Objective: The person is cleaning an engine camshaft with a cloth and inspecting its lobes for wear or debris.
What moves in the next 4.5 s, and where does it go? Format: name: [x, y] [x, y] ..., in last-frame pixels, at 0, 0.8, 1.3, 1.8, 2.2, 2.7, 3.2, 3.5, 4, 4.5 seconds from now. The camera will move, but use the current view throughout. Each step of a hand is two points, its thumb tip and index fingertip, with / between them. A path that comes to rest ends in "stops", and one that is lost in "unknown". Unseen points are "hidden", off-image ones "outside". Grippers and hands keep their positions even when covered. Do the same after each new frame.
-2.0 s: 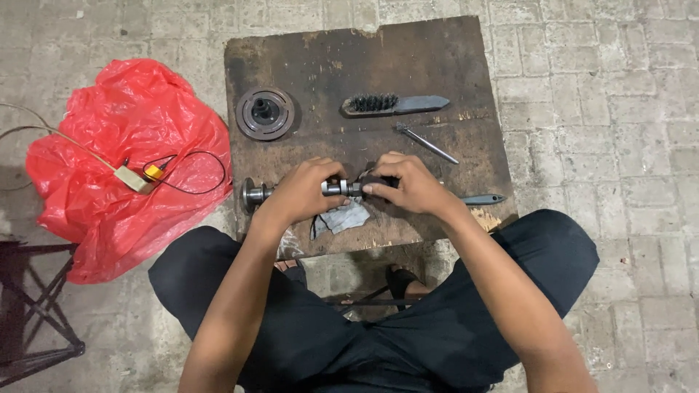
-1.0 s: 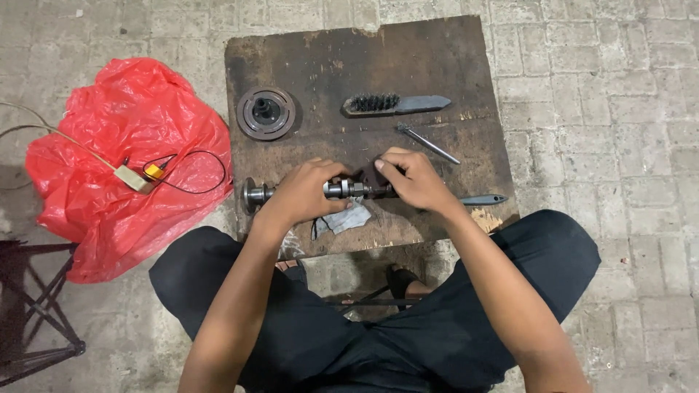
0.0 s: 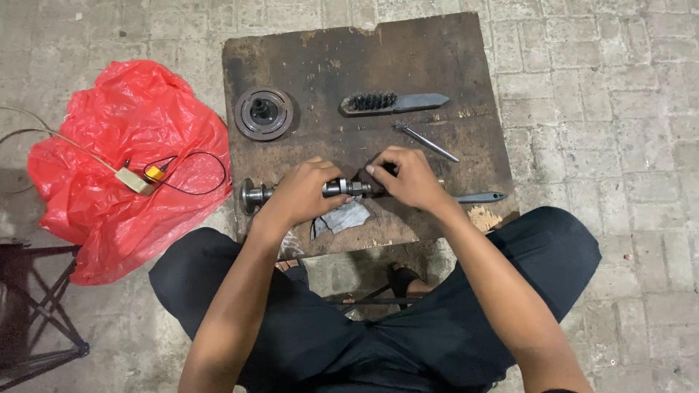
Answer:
right hand: [374, 169]/[373, 172] [372, 185]/[379, 179] [371, 177]/[380, 174] [370, 187]/[381, 182] [371, 177]/[381, 176] [367, 180]/[379, 177] [369, 192]/[381, 186] [371, 193]/[382, 187] [369, 179]/[380, 180] [368, 189]/[381, 180]

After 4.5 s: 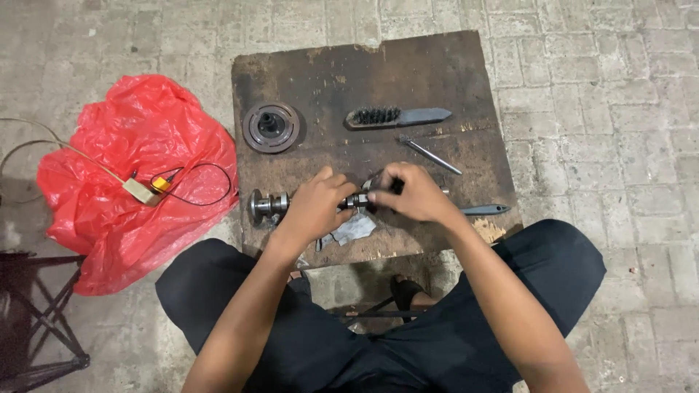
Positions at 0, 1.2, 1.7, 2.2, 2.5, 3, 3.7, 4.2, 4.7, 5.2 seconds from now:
dark sandpaper piece: [388, 187] [382, 184] [383, 182] [385, 181] [389, 194] [380, 196] [377, 197] [372, 204] [371, 212] [371, 215]
right hand: [374, 201]/[386, 192] [372, 191]/[386, 192] [371, 190]/[388, 191] [373, 179]/[382, 178] [379, 201]/[377, 190] [374, 208]/[375, 195] [372, 204]/[367, 184] [371, 202]/[368, 186] [372, 227]/[371, 193] [351, 242]/[376, 195]

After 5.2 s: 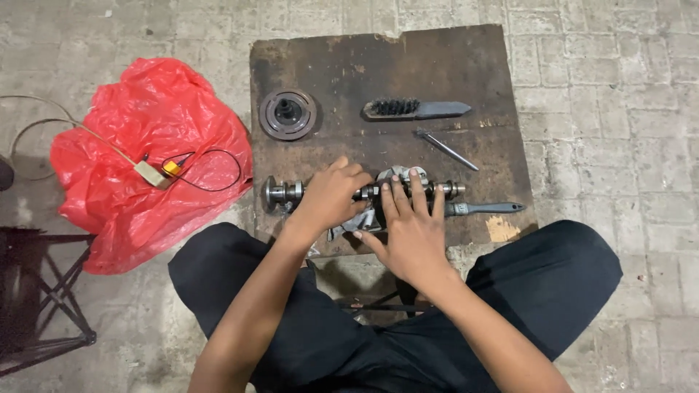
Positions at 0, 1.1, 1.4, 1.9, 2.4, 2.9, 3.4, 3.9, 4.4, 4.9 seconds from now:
right hand: [359, 234]/[386, 188] [361, 228]/[386, 175] [359, 248]/[384, 193] [357, 239]/[387, 188] [357, 229]/[387, 182] [356, 228]/[386, 183] [361, 228]/[388, 180] [360, 231]/[386, 180] [360, 240]/[387, 191] [360, 244]/[388, 196]

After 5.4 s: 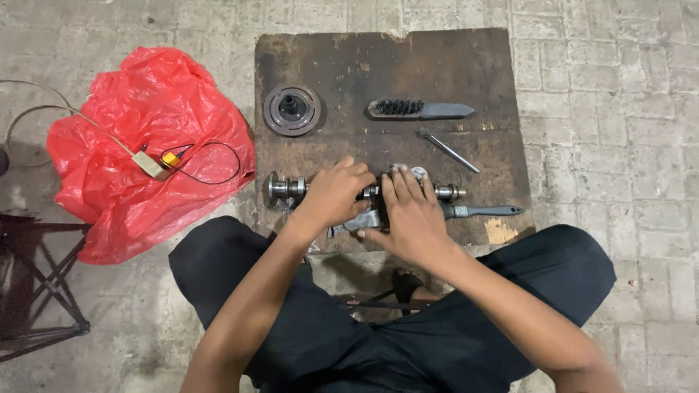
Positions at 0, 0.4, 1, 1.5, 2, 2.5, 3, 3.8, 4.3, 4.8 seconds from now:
dark sandpaper piece: [383, 201] [383, 200] [391, 194] [411, 200] [417, 184] [393, 186] [385, 183] [415, 171] [395, 182] [388, 183]
right hand: [365, 234]/[388, 177] [367, 232]/[388, 179] [393, 205]/[386, 189] [411, 217]/[410, 196] [416, 187]/[417, 165] [386, 188]/[385, 185] [384, 182]/[386, 182] [406, 167]/[413, 161] [396, 181]/[397, 172] [381, 179]/[376, 174]

